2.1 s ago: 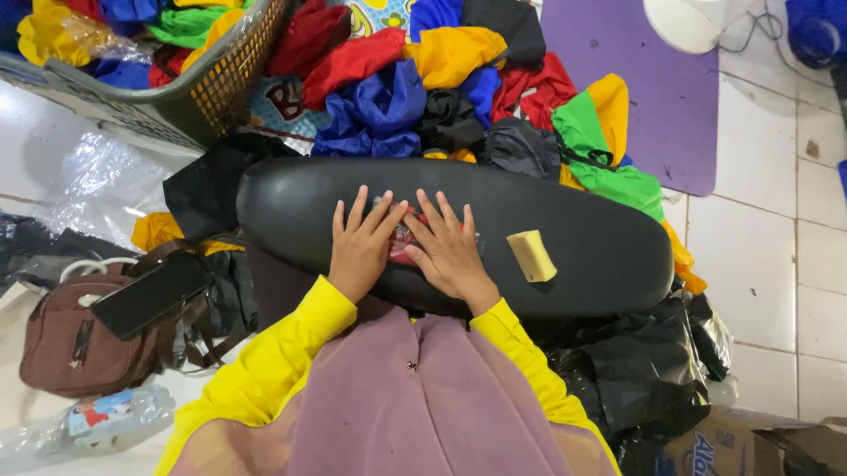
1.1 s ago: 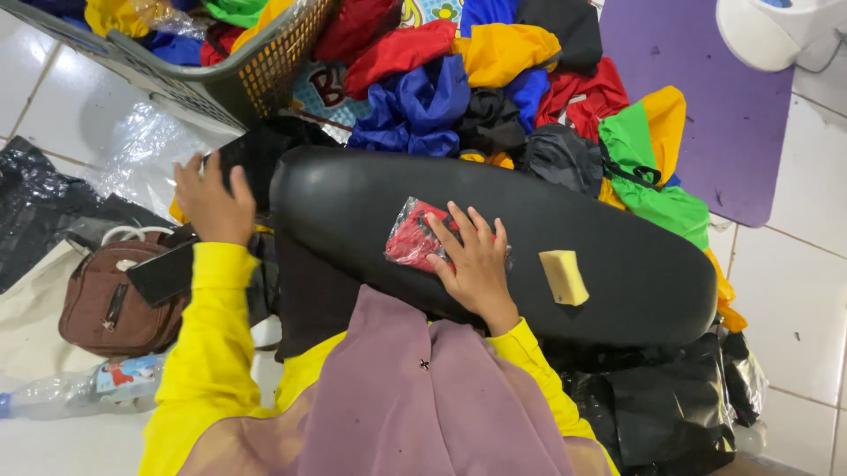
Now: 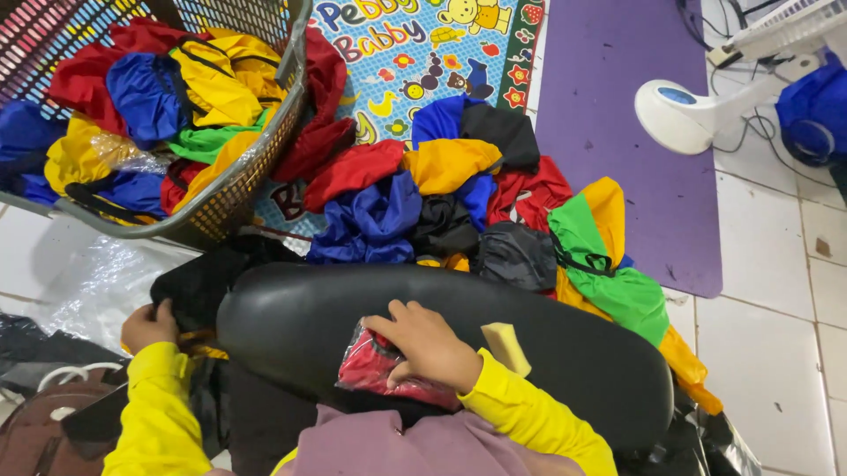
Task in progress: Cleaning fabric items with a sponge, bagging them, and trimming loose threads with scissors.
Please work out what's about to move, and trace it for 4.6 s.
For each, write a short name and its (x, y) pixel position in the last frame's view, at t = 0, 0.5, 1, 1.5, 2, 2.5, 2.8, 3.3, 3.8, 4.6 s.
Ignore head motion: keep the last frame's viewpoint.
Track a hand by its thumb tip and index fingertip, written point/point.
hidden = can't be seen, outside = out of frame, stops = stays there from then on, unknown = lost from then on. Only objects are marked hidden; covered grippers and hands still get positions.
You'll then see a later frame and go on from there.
red fabric in clear plastic packet: (393, 366) (399, 365) (398, 367) (399, 367) (398, 369) (393, 368) (395, 370) (398, 370) (408, 355) (481, 269)
black fabric cover: (205, 280) (154, 274) (181, 278) (319, 167) (386, 219) stops
black plastic mailer bag: hidden hidden hidden hidden hidden (196, 425) (190, 410) (170, 398) (194, 229) (385, 180)
left hand: (165, 300)/(164, 308) (118, 252)/(111, 246) (200, 304)/(188, 310) (287, 219)/(215, 158) (196, 275)/(181, 282) (226, 436)/(188, 405) (213, 388)/(204, 405) (132, 392)/(119, 393) (239, 239)/(264, 229) (461, 222)/(464, 192)
right hand: (389, 386)/(364, 321) (393, 380)/(369, 321) (394, 379)/(370, 323) (394, 376)/(371, 324) (395, 383)/(370, 324) (390, 385)/(367, 326) (392, 387)/(368, 326) (393, 387)/(371, 327) (395, 378)/(393, 321) (465, 248)/(488, 206)

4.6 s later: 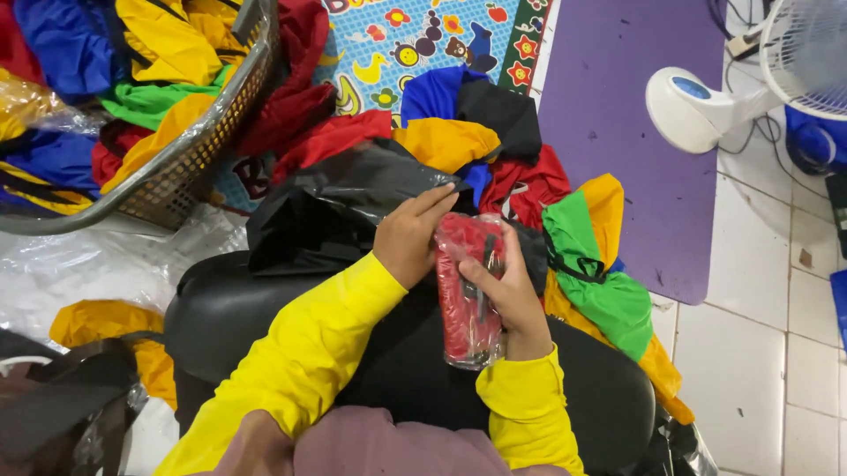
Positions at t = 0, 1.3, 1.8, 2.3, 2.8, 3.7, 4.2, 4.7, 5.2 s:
red fabric in clear plastic packet: (470, 291) (486, 293) (481, 292) (461, 294) (441, 233) hidden hidden hidden hidden
black fabric cover: (304, 231) (304, 231) (299, 211) (246, 200) stops
black plastic mailer bag: (364, 185) (392, 150) (448, 152) (425, 168) (361, 132) (453, 165) (433, 271) (350, 395) (351, 415)
left hand: (450, 228)/(457, 196) (462, 250)/(502, 245) (458, 270)/(410, 207) (465, 219)/(446, 193) (407, 165)/(392, 150) (460, 255)/(467, 205) (435, 327)/(447, 276) (342, 430)/(355, 380) (314, 462)/(340, 446)
right hand: (453, 267)/(483, 216) (504, 250)/(510, 219) (504, 249)/(522, 227) (469, 255)/(524, 226) (458, 266)/(470, 229) (459, 261)/(459, 265) (457, 381)/(441, 375) (379, 460)/(368, 429) outside

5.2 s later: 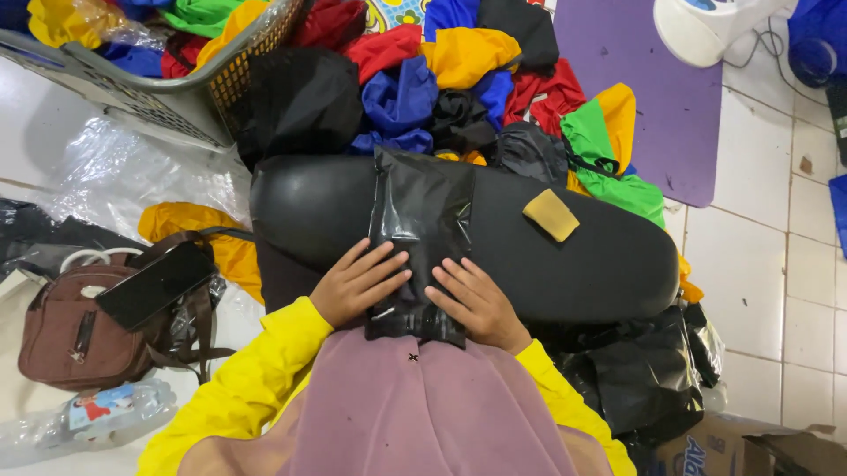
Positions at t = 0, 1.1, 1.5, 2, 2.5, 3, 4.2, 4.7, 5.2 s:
black plastic mailer bag: (421, 245) (425, 230) (426, 228) (429, 217) (428, 204) (424, 206) (432, 249) (429, 245) (426, 253)
left hand: (393, 286)/(413, 274) (399, 226)/(382, 255) (403, 223)/(383, 249) (449, 253)/(437, 196) (438, 243)/(427, 188) (437, 233)/(421, 187) (408, 238)/(381, 160) (417, 226)/(400, 184) (323, 167)/(307, 136)
right hand: (440, 305)/(421, 291) (460, 245)/(454, 264) (465, 236)/(476, 229) (406, 253)/(410, 210) (403, 246)/(408, 208) (403, 241)/(407, 204) (487, 226)/(481, 209) (414, 256)/(425, 217) (417, 262)/(427, 220)

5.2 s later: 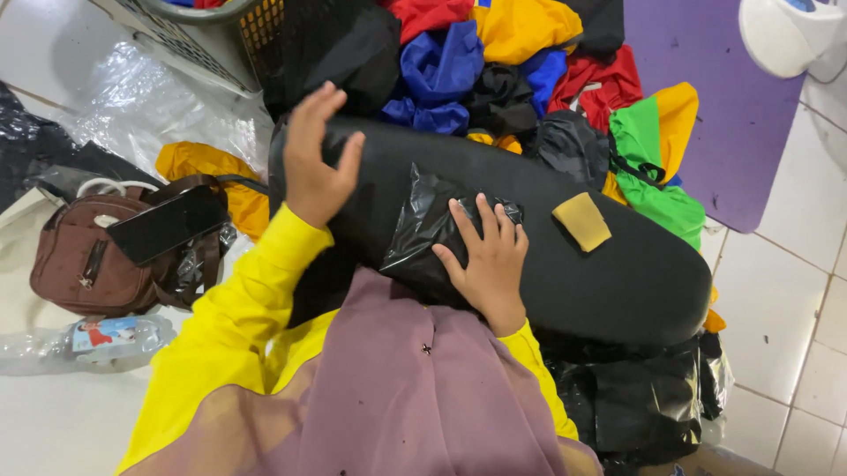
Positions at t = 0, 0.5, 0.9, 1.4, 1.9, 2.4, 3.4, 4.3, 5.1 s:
black plastic mailer bag: (447, 238) (444, 218) (447, 201) (449, 198) (436, 222) (443, 231) hidden hidden hidden
yellow sponge: (581, 221) (581, 221) (581, 221) (581, 221) (581, 221) (581, 221) (573, 163) (617, 113) (548, 379)
green fabric cover with black trim: outside outside outside outside (520, 180) (531, 92) stops
bunch of blue, red and yellow fabric covers: outside outside outside outside (412, 11) (441, 25) stops
left hand: (355, 132)/(343, 96) outside outside outside (474, 137)/(527, 88) (487, 143)/(497, 91) (580, 165)/(588, 164) (606, 109)/(609, 100) (526, 137)/(547, 151)
right hand: (437, 246)/(454, 204) (432, 235)/(458, 188) (423, 223)/(452, 176) (431, 213)/(460, 170) (432, 240)/(468, 192) (450, 248)/(488, 201) (516, 350)/(516, 348) (495, 370)/(501, 362) (535, 374)/(565, 362)

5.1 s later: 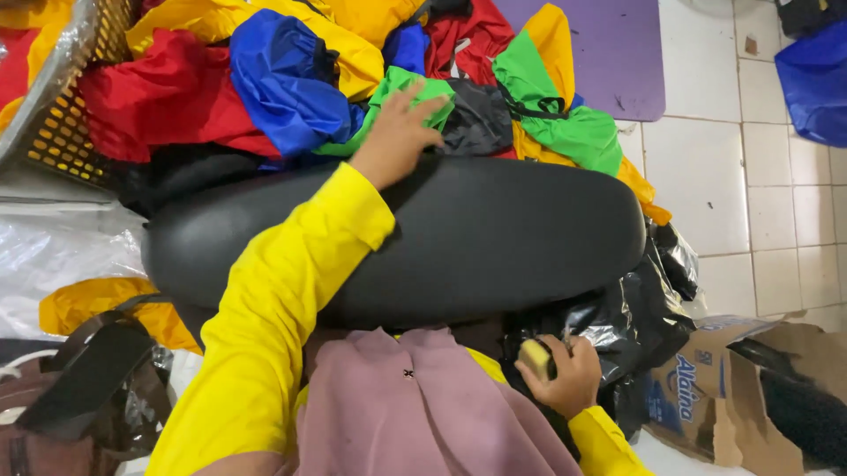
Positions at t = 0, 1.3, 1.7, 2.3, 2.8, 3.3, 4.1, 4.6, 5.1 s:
green fabric cover with black trim: (394, 108) (405, 62) (387, 102) (361, 66) (396, 54) (396, 35) (358, 6) (345, 29) (417, 53)
black-handled scissors: hidden (437, 68) (486, 72) (435, 101) (482, 129) (472, 140) (538, 112) (535, 75) (527, 59)
left hand: (415, 143)/(440, 149) (376, 45)/(384, 52) (392, 168)/(375, 100) (343, 12)/(366, 8) outside (414, 79)/(409, 52) outside (347, 40)/(361, 13) (396, 94)/(402, 64)
right hand: (520, 361)/(543, 337) (397, 97)/(413, 87) (461, 67)/(462, 59) (401, 120)/(410, 92) (486, 94)/(458, 81) (469, 109)/(460, 122) (576, 73)/(561, 73) (489, 77)/(510, 92) (503, 79)/(501, 103)

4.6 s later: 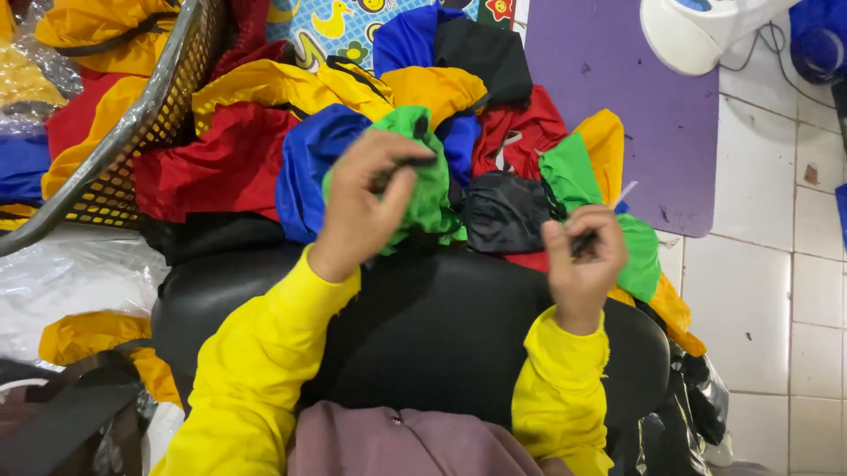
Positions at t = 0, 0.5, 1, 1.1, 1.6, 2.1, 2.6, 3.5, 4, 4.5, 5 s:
green fabric cover with black trim: (410, 182) (481, 222) (498, 233) (498, 233) (500, 243) (495, 245) (433, 241) (435, 250) (437, 245) (436, 243) (432, 240)
black-handled scissors: (598, 227) (593, 213) (699, 267) (693, 262) (677, 254) (656, 243) (638, 221) (581, 239) (578, 224) (497, 248) (483, 249)
left hand: (409, 167)/(430, 152) (448, 232)/(462, 208) (395, 217)/(429, 170) (401, 213)/(436, 190) (430, 214)/(433, 232) (438, 214)/(440, 200) (449, 201)/(473, 186) (459, 215)/(454, 183) (473, 223)/(469, 195) (468, 218)/(469, 193) (468, 225)/(470, 203)
right hand: (548, 218)/(568, 236) (563, 229)/(556, 246) (726, 261)/(701, 254) (717, 253)/(686, 255) (697, 240)/(668, 258) (674, 222)/(653, 244) (605, 239)/(686, 213) (553, 222)/(572, 176) (539, 228)/(557, 186) (460, 272)/(494, 234) (468, 263)/(489, 234)

